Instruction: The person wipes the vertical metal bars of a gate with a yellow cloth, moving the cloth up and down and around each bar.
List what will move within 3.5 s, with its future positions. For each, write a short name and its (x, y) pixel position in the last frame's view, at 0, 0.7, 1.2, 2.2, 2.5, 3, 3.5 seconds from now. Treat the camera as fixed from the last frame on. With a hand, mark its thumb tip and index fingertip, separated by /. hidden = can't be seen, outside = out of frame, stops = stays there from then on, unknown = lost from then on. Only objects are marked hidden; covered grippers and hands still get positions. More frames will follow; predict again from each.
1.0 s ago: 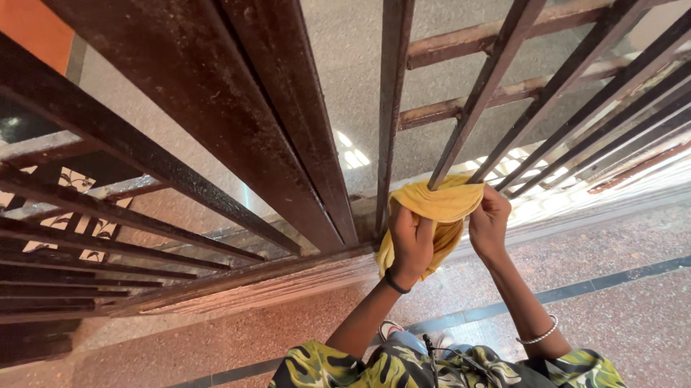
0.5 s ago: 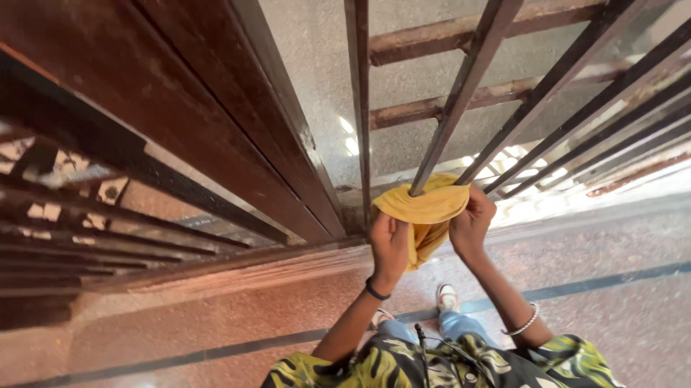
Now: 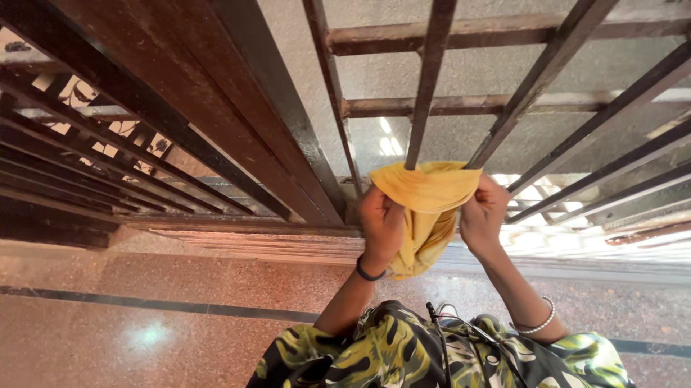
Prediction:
yellow cloth: (425, 203) (422, 222) (423, 218) (432, 199) (422, 205) (421, 206) (423, 215)
left hand: (404, 188)/(404, 178) (398, 221)/(396, 206) (423, 233)/(413, 211) (441, 207)/(431, 182) (429, 216)/(424, 193) (412, 209)/(417, 195) (411, 206)/(410, 196)
right hand: (461, 180)/(453, 179) (450, 214)/(446, 195) (433, 229)/(438, 209) (436, 202)/(452, 173) (430, 218)/(443, 186) (463, 200)/(461, 185) (450, 207)/(457, 199)

